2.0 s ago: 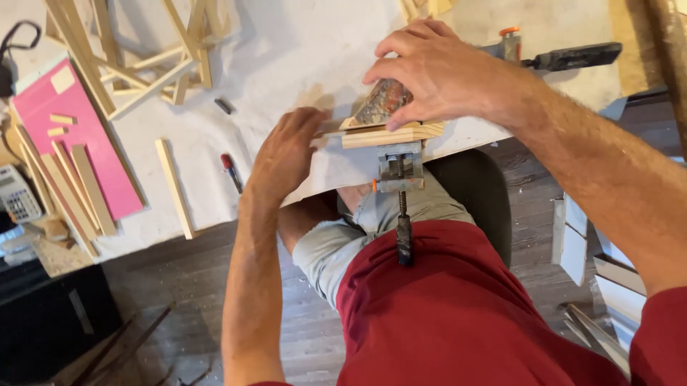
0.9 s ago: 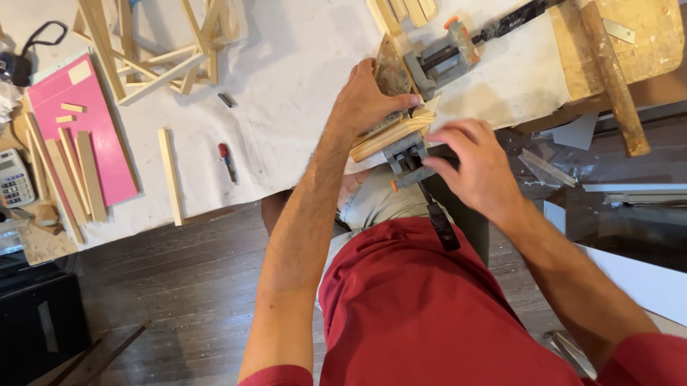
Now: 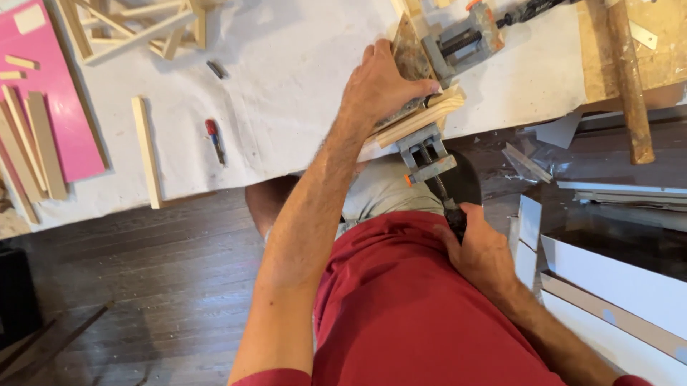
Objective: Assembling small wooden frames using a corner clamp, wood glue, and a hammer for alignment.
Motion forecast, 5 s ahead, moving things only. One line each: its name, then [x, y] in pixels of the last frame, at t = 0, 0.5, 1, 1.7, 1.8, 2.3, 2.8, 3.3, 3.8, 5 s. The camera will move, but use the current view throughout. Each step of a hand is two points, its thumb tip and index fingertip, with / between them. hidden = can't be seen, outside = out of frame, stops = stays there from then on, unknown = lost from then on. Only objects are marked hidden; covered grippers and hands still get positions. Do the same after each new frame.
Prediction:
grey corner clamp with triangular plate: [421, 73] [420, 77] [420, 75] [424, 80] [425, 76] [425, 105] [436, 101] [435, 106] [419, 129] [431, 147]
thick pine spacer block: [420, 119] [420, 123] [416, 123] [418, 124] [418, 125] [413, 140] [423, 134] [429, 136] [413, 163] [411, 194]
thin mitred wooden strip: [419, 27] [408, 21] [405, 18] [418, 16] [417, 8] [436, 24] [459, 6] [453, 26] [445, 51] [440, 86]
thin mitred wooden strip: hidden hidden hidden hidden hidden [378, 138] [373, 130] [374, 128] [353, 143] hidden
left hand: [437, 86]/[391, 52] [440, 91]/[390, 57] [442, 93]/[389, 53] [439, 97]/[393, 57] [442, 98]/[397, 57] outside outside [461, 6]/[455, 11] [456, 31]/[449, 30] [439, 183]/[432, 105]
right hand: [438, 230]/[462, 211] [476, 205]/[440, 224] [467, 196]/[434, 209] [420, 212]/[421, 219] [414, 208]/[420, 219] [395, 209]/[404, 212] [392, 223]/[405, 209] [562, 112]/[579, 48] [600, 136]/[587, 95] [568, 158]/[617, 142]

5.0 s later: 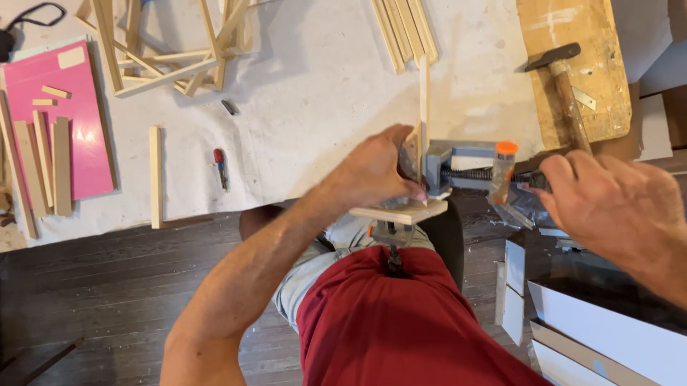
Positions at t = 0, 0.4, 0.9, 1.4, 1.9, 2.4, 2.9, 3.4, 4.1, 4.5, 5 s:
grey corner clamp with triangular plate: [416, 174] [424, 184] [382, 146] [391, 134] [394, 139] [401, 140] [402, 138] [407, 140] [405, 121] stops
thick pine spacer block: [399, 213] [415, 224] [389, 170] [398, 162] [404, 170] [411, 170] [413, 169] [418, 172] [416, 153] stops
thin mitred wooden strip: [423, 123] [433, 137] [379, 95] [390, 81] [390, 83] [395, 81] [392, 81] [394, 83] [391, 69] stops
thin mitred wooden strip: hidden [316, 205] [350, 180] [359, 176] [363, 181] [372, 180] [376, 177] [392, 198] [404, 170] stops
left hand: [423, 204]/[418, 140] [437, 211]/[428, 162] [401, 124]/[385, 125] [352, 145]/[347, 152] [342, 194]/[345, 200] [352, 192]/[356, 203] [358, 190]/[364, 200] [329, 184]/[370, 162] [361, 172]/[392, 152] [370, 163]/[391, 150] [365, 168]/[392, 151]
right hand: [532, 188]/[570, 176] [533, 197]/[556, 182] [466, 102]/[462, 76] [485, 195]/[482, 190] [443, 243]/[437, 260] [442, 241]/[444, 262] [441, 238]/[458, 235] [446, 238]/[463, 236] [446, 236]/[455, 244] [447, 232]/[449, 239] [456, 239]/[459, 258]

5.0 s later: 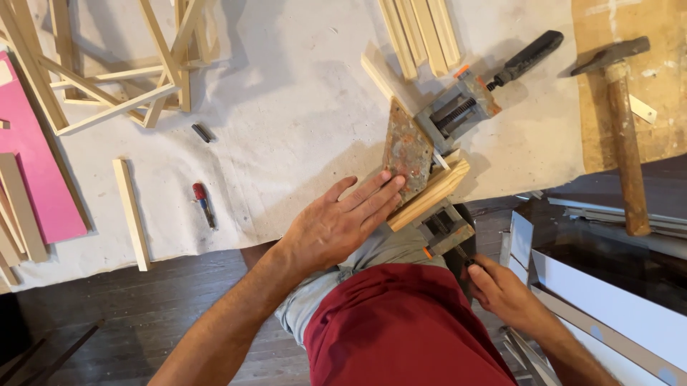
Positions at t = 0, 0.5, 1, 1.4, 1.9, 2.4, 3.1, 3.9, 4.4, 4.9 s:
grey corner clamp with triangular plate: [415, 157] [417, 156] [421, 156] [419, 156] [401, 154] [389, 157] [394, 157] [390, 158] [408, 149] [420, 150]
thick pine spacer block: [429, 196] [430, 199] [408, 212] [404, 214] [390, 206] [378, 208] [383, 210] [379, 210] [386, 200] [397, 195]
thin mitred wooden strip: [400, 94] [404, 106] [410, 103] [410, 102] [403, 100] [395, 102] [394, 106] [389, 106] [420, 104] [428, 93]
thin mitred wooden strip: [413, 198] [414, 202] [412, 202] [411, 201] hidden hidden hidden hidden [393, 191] [394, 189]
left hand: [369, 213]/[400, 194] [366, 216]/[401, 196] [370, 221]/[404, 195] [367, 219]/[402, 193] [372, 225]/[404, 193] [389, 227]/[401, 193] [381, 218]/[404, 193] [370, 218]/[399, 192] [359, 197]/[395, 183] [352, 199]/[386, 179]
right hand: [470, 266]/[473, 286] [409, 240]/[463, 178] [404, 225]/[418, 197] [488, 162]/[503, 152] [478, 251]/[457, 261] [471, 248]/[456, 285] [465, 234]/[458, 236] [452, 159]/[458, 126] [606, 153]/[528, 139] [487, 198]/[453, 163]

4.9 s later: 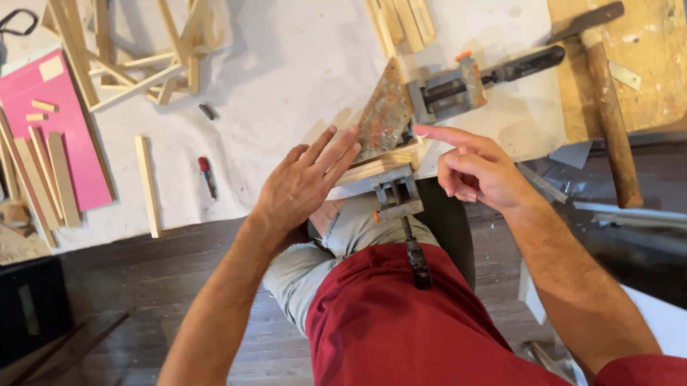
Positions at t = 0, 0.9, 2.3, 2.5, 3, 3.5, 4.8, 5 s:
grey corner clamp with triangular plate: [394, 122] [400, 126] [335, 125] [342, 125] [337, 126] [334, 132] stops
thick pine spacer block: [376, 168] [364, 158] [310, 166] [322, 168] [312, 173] stops
thin mitred wooden strip: [397, 66] [422, 62] [347, 70] [352, 77] [349, 71] [348, 76] stops
thin mitred wooden strip: [370, 161] [368, 149] [310, 157] [323, 159] [317, 164] stops
small dark strip of V-nails: [207, 112] [207, 112] [207, 112] [207, 112] [207, 112] [248, 154] [368, 275] [368, 279]
left hand: [327, 166]/[357, 145] [398, 251]/[400, 248] [362, 238]/[354, 239] [371, 246]/[370, 236] [222, 128]/[199, 122] [252, 159]/[244, 153] [359, 283]/[357, 278] [359, 290]/[355, 282]
right hand: [449, 161]/[419, 130] [506, 111]/[543, 71] [437, 104]/[429, 86] [448, 95]/[439, 74] [437, 102]/[455, 50] [453, 93]/[474, 57] [381, 271]/[387, 264] [376, 273]/[378, 265]

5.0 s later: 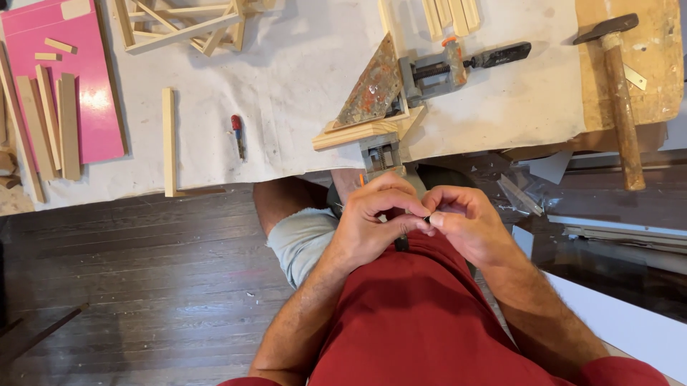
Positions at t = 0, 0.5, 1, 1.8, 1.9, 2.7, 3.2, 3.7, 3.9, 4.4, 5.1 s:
small dark strip of V-nails: [427, 219] [417, 215] [420, 219] [420, 220] [421, 222] [425, 220] [424, 227] [423, 223] [434, 218] [465, 206] [524, 104]
left hand: [429, 220]/[426, 212] [409, 219]/[412, 206] [420, 222]/[418, 212] [421, 223]/[425, 211] [422, 219]/[424, 213] [401, 220]/[404, 210] [424, 223]/[428, 219] [424, 225]/[416, 218] [327, 130]/[323, 144] [251, 71]/[248, 73] [370, 215]/[363, 216]
right hand: [426, 221]/[426, 215] [424, 218]/[419, 212] [422, 223]/[421, 217] [424, 226]/[423, 220] [424, 228]/[425, 222] [429, 223]/[428, 218] [426, 232]/[427, 227] [424, 228]/[423, 222] [437, 222]/[432, 218] [469, 204]/[463, 203] [535, 80]/[544, 79]

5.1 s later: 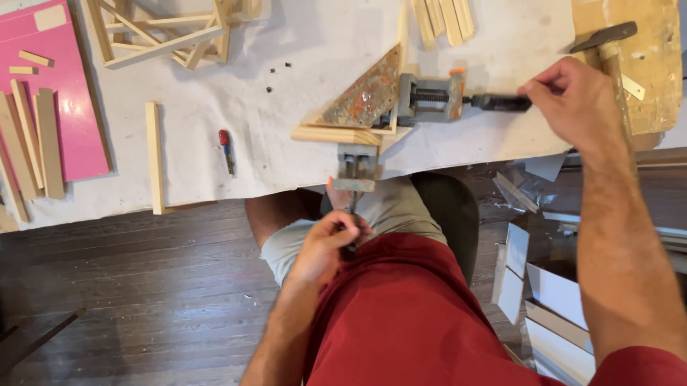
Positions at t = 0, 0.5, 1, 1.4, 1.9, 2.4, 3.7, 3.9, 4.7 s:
wooden-handled hammer: [616, 80] [616, 80] [616, 80] [616, 80] [616, 80] [616, 80] hidden hidden [418, 161]
small dark strip of V-nails: [513, 114] [559, 32] stops
left hand: [358, 231]/[351, 232] [395, 226]/[386, 221] [396, 220]/[399, 215] [395, 211]/[395, 212] [380, 130]/[379, 134] [373, 123]/[382, 134] [376, 123]/[381, 135] [377, 122]/[383, 134] [380, 129]/[383, 133]
right hand: [525, 90]/[534, 89] [411, 216]/[403, 212] [407, 219]/[407, 220] [409, 217]/[406, 216] [437, 209]/[431, 204] [459, 197]/[456, 196] unknown

